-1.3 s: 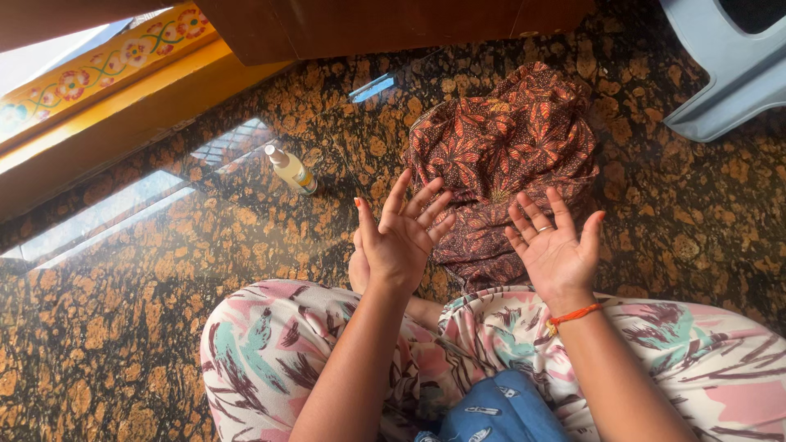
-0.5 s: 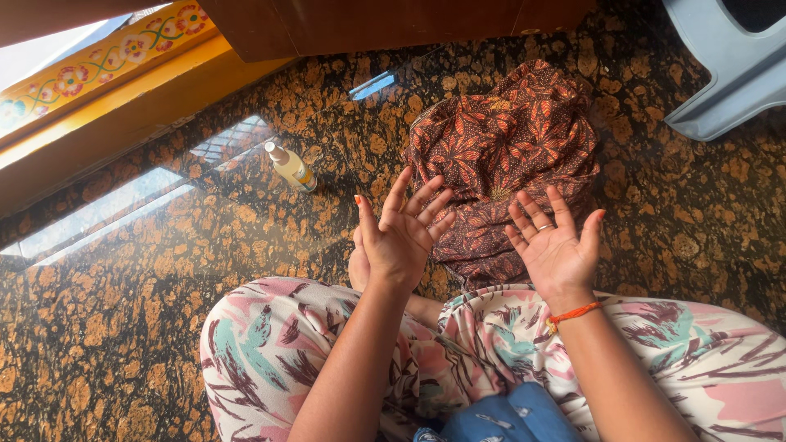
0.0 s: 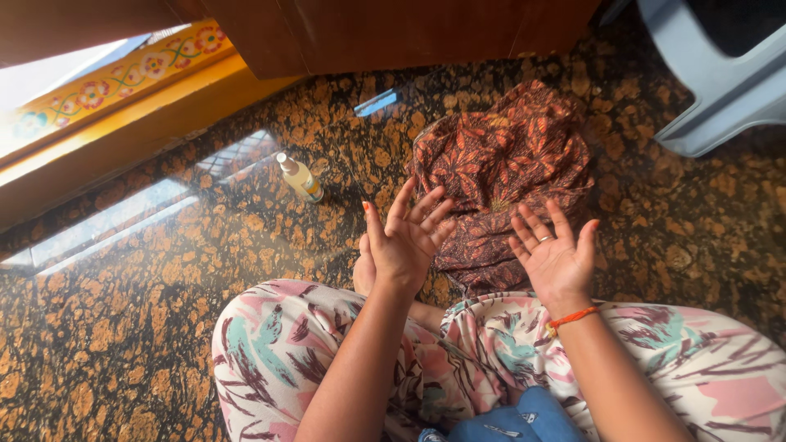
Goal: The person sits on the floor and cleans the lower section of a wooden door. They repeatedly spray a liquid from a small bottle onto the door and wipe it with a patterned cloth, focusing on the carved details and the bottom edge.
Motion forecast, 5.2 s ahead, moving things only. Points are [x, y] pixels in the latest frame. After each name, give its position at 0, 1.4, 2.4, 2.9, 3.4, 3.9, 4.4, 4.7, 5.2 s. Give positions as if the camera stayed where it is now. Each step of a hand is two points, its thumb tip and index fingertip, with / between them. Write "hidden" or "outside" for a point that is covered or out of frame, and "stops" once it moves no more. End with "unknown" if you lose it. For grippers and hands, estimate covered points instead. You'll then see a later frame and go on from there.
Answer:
small spray bottle: [300, 179] [300, 179] [300, 179] [300, 179] [300, 179] [328, 175] [455, 177] [485, 179] [495, 186]
maroon and orange patterned cloth: [504, 178] [504, 178] [504, 178] [504, 178] [541, 185] [602, 176] [615, 166] stops
left hand: [364, 204]/[415, 178] [283, 212]/[369, 139] [446, 150]/[517, 124] [356, 148]/[410, 127] [381, 129]/[393, 123] [334, 193]/[315, 167] [447, 195]/[437, 153] [470, 186]/[448, 155] [485, 233]/[469, 205]
right hand: [599, 220]/[547, 200] [773, 174]/[642, 136] [716, 142]/[652, 106] [613, 126]/[563, 106] [482, 268]/[460, 217] [529, 212]/[533, 167] [463, 208]/[466, 158] [466, 200]/[466, 169] [539, 166]/[496, 176]

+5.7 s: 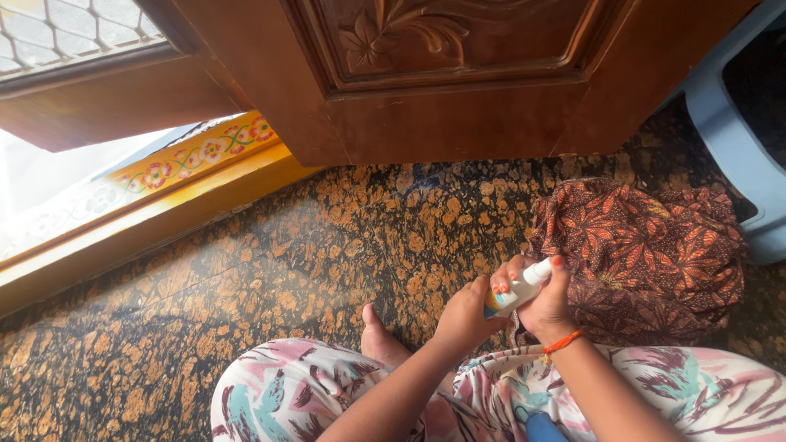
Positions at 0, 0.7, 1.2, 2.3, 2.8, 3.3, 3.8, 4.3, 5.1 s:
small spray bottle: [517, 289] [502, 276] [529, 284] [599, 225] [584, 203] [598, 208] [551, 219] [558, 219] [507, 240]
left hand: [507, 325]/[490, 289] [504, 300]/[493, 266] [519, 312]/[506, 268] [487, 284]/[480, 263] [485, 282]/[481, 267] [488, 280]/[485, 266] [486, 278]/[482, 263] [485, 275]/[478, 262] [489, 287]/[468, 249]
right hand: [563, 258]/[519, 282] [493, 276]/[490, 261] [603, 260]/[538, 273] [668, 196]/[626, 202] [634, 168]/[616, 168] [660, 177]/[626, 184] [592, 180]/[564, 198] [610, 183]/[576, 198] [544, 205]/[509, 218]

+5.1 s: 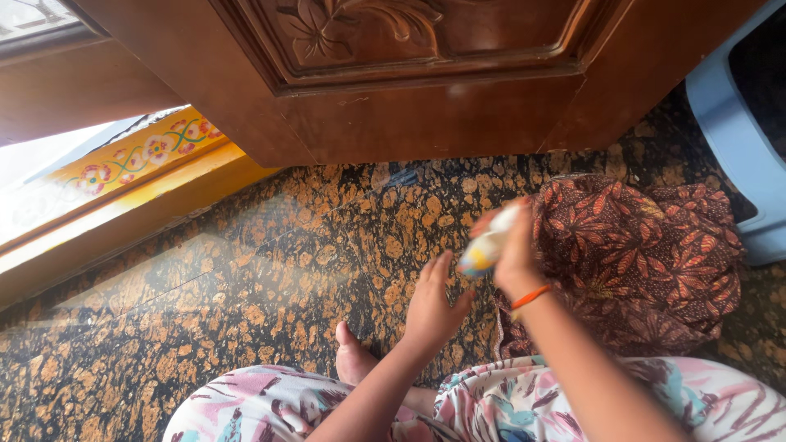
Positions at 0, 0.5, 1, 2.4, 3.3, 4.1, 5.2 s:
small spray bottle: [488, 243] [349, 250] [326, 256] stops
maroon and orange patterned cloth: [626, 264] [626, 264] [626, 264] [633, 244] [617, 231] [605, 223] [620, 229]
left hand: [470, 294]/[446, 253] [369, 259]/[345, 250] [410, 277]/[384, 272] [443, 278]/[422, 239] [439, 282]/[418, 243] stops
right hand: [526, 201]/[489, 217] [494, 226]/[496, 204] [643, 258]/[640, 254] [552, 201]/[559, 159] [525, 195]/[542, 163] [494, 189]/[521, 151] [500, 178]/[549, 133]

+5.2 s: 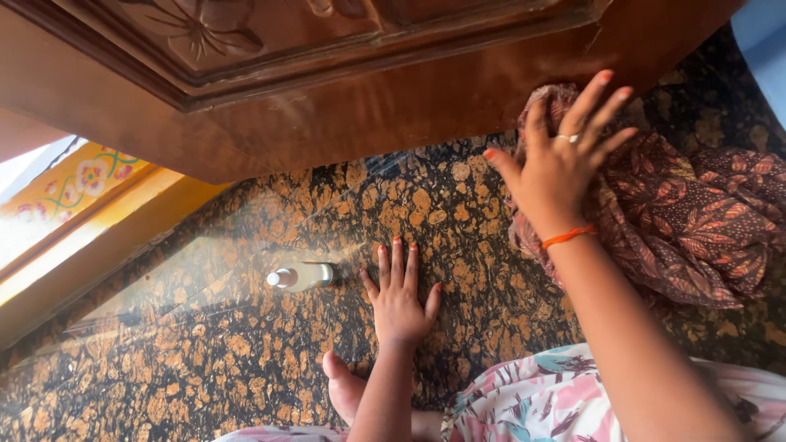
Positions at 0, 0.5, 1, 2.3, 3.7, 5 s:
maroon and orange patterned cloth: [651, 215] [653, 217] [646, 221] [626, 205] [658, 202] [619, 189]
right hand: [495, 152]/[552, 90] [522, 146]/[557, 98] [482, 148]/[527, 85] [471, 144]/[509, 83] [530, 106]/[586, 55] [626, 59]/outside

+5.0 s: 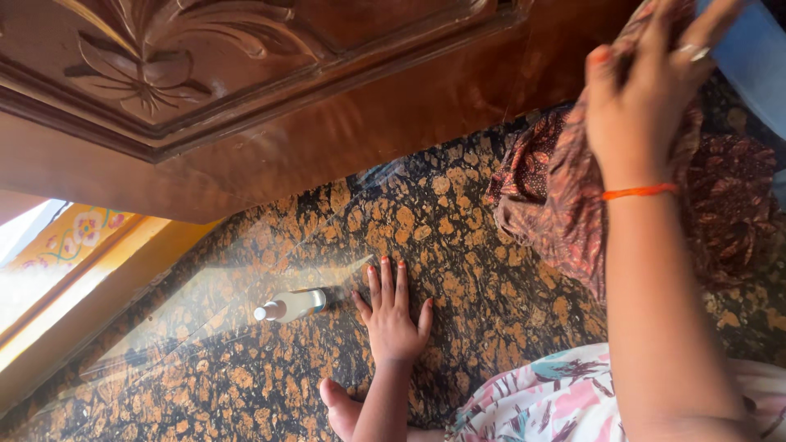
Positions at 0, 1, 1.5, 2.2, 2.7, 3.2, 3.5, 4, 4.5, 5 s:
maroon and orange patterned cloth: [602, 196] [623, 236] [620, 249] [481, 306] [484, 306] [500, 296] [487, 324] [490, 325] [496, 306] [489, 294]
carved wooden door: [307, 86] [317, 73] [351, 112] [306, 163] [306, 163] [362, 123] [375, 155] [374, 162] [380, 154] [378, 154]
left hand: [426, 298]/[396, 261] [442, 298]/[409, 258] [418, 333]/[391, 282] [471, 317]/[478, 310] [459, 321]/[446, 270] [447, 300]/[431, 277] [432, 298]/[413, 277] [466, 267]/[451, 232] [500, 268]/[467, 228] [549, 293]/[551, 244]
right hand: [594, 71]/[665, 10] [649, 128]/[761, 65] [592, 205]/[665, 173] [504, 282]/[492, 263] [477, 285]/[461, 262] [626, 160]/[628, 118] [628, 228]/[641, 179] [634, 234]/[647, 186] [636, 234]/[649, 182] [627, 237]/[647, 183]

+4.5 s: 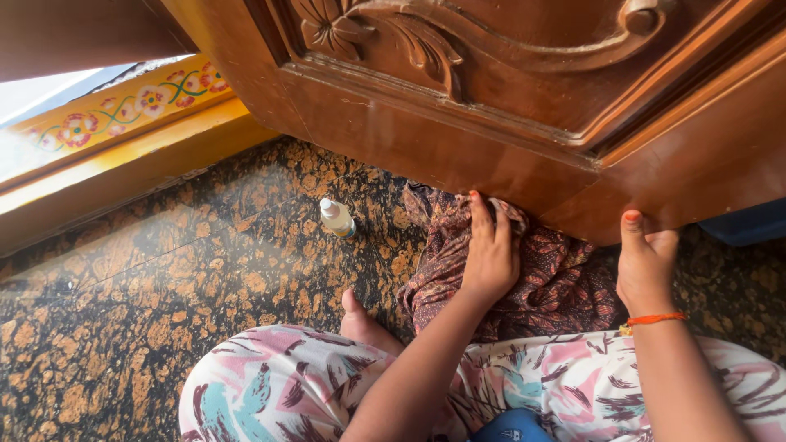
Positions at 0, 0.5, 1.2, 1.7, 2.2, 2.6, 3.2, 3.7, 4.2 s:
maroon and orange patterned cloth: [504, 270] [496, 263] [507, 253] [511, 253] [504, 255] [502, 261] [508, 270] [511, 265] [522, 287]
carved wooden door: [491, 104] [492, 101] [492, 95] [507, 94] [507, 90] [504, 93] [511, 93] [503, 77] [503, 77]
left hand: [512, 241]/[496, 203] [545, 268]/[555, 230] [573, 255]/[574, 213] [478, 153]/[415, 121] [553, 233]/[551, 200] [489, 180]/[421, 150] [491, 208]/[515, 221] [515, 263]/[519, 267] [504, 294]/[499, 263]
right hand: [631, 217]/[641, 190] [626, 216]/[640, 189] [630, 215]/[641, 196] [628, 223]/[643, 198] [630, 226]/[662, 186] [633, 223]/[662, 185] [629, 224]/[657, 189] [557, 285]/[586, 258] [536, 314]/[535, 299]

